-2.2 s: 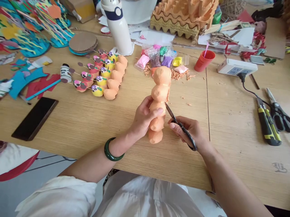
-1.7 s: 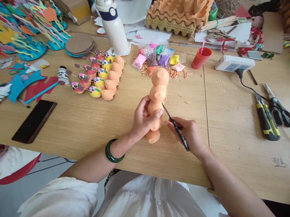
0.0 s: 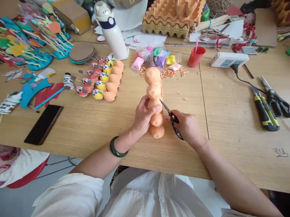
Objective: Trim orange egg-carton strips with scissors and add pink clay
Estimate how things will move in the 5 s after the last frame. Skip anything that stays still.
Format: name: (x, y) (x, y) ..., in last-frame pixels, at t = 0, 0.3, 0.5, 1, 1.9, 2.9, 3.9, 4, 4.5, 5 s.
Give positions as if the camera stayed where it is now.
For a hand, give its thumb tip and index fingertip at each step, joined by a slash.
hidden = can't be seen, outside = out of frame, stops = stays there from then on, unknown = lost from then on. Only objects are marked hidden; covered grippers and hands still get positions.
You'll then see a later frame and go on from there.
orange egg-carton strip: (155, 104) (154, 105) (154, 104) (155, 105) (152, 113) (159, 112) (163, 114) (161, 114) (164, 115) (165, 117)
black-handled scissors: (172, 118) (172, 119) (172, 119) (174, 120) (180, 121) (176, 121) (178, 119) (176, 121) (180, 119) (186, 118)
left hand: (161, 104)/(156, 97) (156, 98)/(154, 97) (156, 98)/(154, 96) (156, 98)/(155, 95) (153, 97)/(156, 100) (155, 98)/(158, 98) (157, 99)/(162, 100) (158, 99)/(164, 100) (160, 100)/(165, 103) (159, 100)/(163, 101)
right hand: (166, 114)/(171, 121) (165, 116)/(170, 121) (163, 119)/(168, 122) (164, 118)/(172, 126) (170, 119)/(171, 127) (165, 122)/(176, 126) (166, 120)/(177, 125) (163, 125)/(169, 122) (168, 118)/(180, 126) (173, 121)/(172, 123)

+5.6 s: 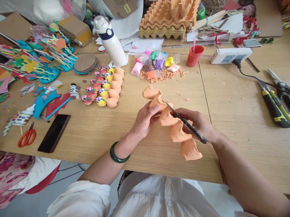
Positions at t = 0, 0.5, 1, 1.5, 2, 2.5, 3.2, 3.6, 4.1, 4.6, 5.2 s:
black-handled scissors: (184, 122) (183, 121) (179, 118) (177, 118) (176, 119) (177, 119) (177, 117) (177, 116) (177, 113) (178, 115) (177, 116)
left hand: (159, 103)/(163, 101) (161, 106)/(164, 100) (161, 105)/(165, 102) (165, 109)/(167, 105) (165, 108)/(167, 105) (167, 110)/(169, 110) (167, 110)/(159, 103) (160, 105)/(160, 102) (157, 105)/(163, 103) (160, 107)/(167, 103) (159, 107)/(164, 101)
right hand: (180, 126)/(168, 118) (184, 127)/(167, 118) (180, 123)/(171, 117) (181, 121)/(172, 118) (177, 121)/(173, 121) (172, 117)/(173, 119) (178, 119)/(172, 115) (180, 119)/(173, 115) (182, 118)/(174, 112) (183, 115)/(175, 111) (184, 119)/(175, 114)

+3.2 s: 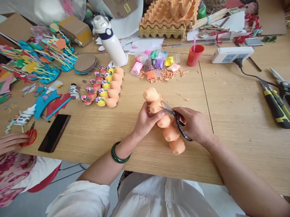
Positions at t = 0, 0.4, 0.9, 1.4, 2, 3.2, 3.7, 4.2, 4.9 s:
black-handled scissors: (177, 118) (177, 116) (176, 113) (178, 116) (177, 116) (183, 111) (178, 115) (177, 118) (178, 120)
left hand: (166, 110)/(159, 103) (159, 105)/(159, 102) (157, 105)/(162, 103) (160, 108)/(166, 103) (158, 107)/(164, 101) (158, 105)/(163, 106) (162, 108)/(161, 102) (163, 110)/(159, 101) (163, 111)/(160, 100)
right hand: (178, 120)/(172, 115) (180, 119)/(173, 115) (182, 118)/(174, 112) (183, 116)/(175, 111) (184, 119)/(175, 114) (181, 114)/(177, 108) (168, 121)/(174, 113) (167, 123)/(177, 117) (166, 126)/(181, 125)

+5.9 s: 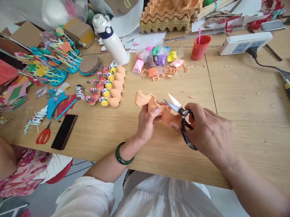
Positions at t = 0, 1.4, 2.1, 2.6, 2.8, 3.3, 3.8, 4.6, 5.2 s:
orange egg-carton strip: (165, 114) (158, 121) (161, 124) (161, 124) (161, 123) (162, 125) (156, 100) (159, 102) (164, 102)
black-handled scissors: (184, 115) (175, 124) (173, 125) (185, 121) (178, 121) (174, 127) (176, 121) (169, 108) (172, 113)
left hand: (159, 107)/(158, 101) (148, 100)/(156, 102) (151, 102)/(158, 105) (150, 101)/(157, 107) (150, 101)/(158, 104) (151, 107)/(159, 108) (141, 99)/(142, 97) (153, 105)/(155, 97) (157, 109)/(157, 102)
right hand: (175, 118)/(188, 113) (163, 128)/(176, 126) (164, 127)/(177, 129) (166, 122)/(174, 120) (165, 125)/(176, 122) (167, 128)/(174, 122) (166, 124)/(174, 115) (166, 108)/(169, 103) (171, 111)/(170, 103)

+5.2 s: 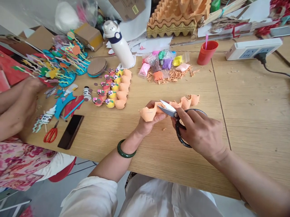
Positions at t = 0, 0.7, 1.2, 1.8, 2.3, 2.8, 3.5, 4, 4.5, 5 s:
orange egg-carton strip: (171, 107) (162, 111) (167, 112) (162, 120) (156, 128) (157, 127) (158, 126) (159, 128) (159, 127) (158, 125)
black-handled scissors: (178, 118) (184, 126) (196, 115) (189, 114) (171, 121) (172, 119) (171, 121) (170, 122) (170, 122) (173, 118)
left hand: (164, 114)/(163, 106) (157, 106)/(158, 102) (151, 98)/(153, 98) (147, 97)/(151, 102) (147, 100)/(150, 106) (148, 101)/(151, 106) (148, 101)/(151, 107) (150, 102)/(152, 109) (151, 102)/(152, 108) (149, 101)/(153, 106)
right hand: (178, 116)/(177, 108) (167, 123)/(180, 134) (176, 115)/(181, 119) (173, 116)/(175, 113) (173, 120)/(168, 116) (174, 119)/(170, 114) (170, 121)/(169, 117) (166, 122)/(168, 117) (167, 122)/(170, 120) (166, 121)/(170, 116)

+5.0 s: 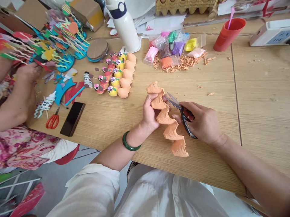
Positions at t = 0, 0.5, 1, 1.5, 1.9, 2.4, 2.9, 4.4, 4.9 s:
orange egg-carton strip: (165, 118) (164, 116) (165, 119) (167, 115) (168, 117) (167, 116) (168, 113) (155, 103) (154, 103)
black-handled scissors: (182, 111) (181, 114) (185, 109) (187, 111) (196, 112) (193, 116) (200, 104) (184, 127) (183, 128)
left hand: (156, 91)/(161, 96) (153, 89)/(155, 95) (158, 92)/(160, 98) (156, 91)/(160, 93) (161, 86)/(163, 95) (160, 86)/(162, 93) (157, 89)/(159, 91) (142, 86)/(147, 87) (141, 87)/(146, 87)
right hand: (175, 113)/(178, 109) (180, 113)/(177, 109) (180, 110)/(181, 106) (181, 111)/(180, 108) (183, 107)/(182, 116) (184, 110)/(178, 120) (189, 102)/(185, 103) (174, 128)/(182, 119) (175, 128)/(182, 130)

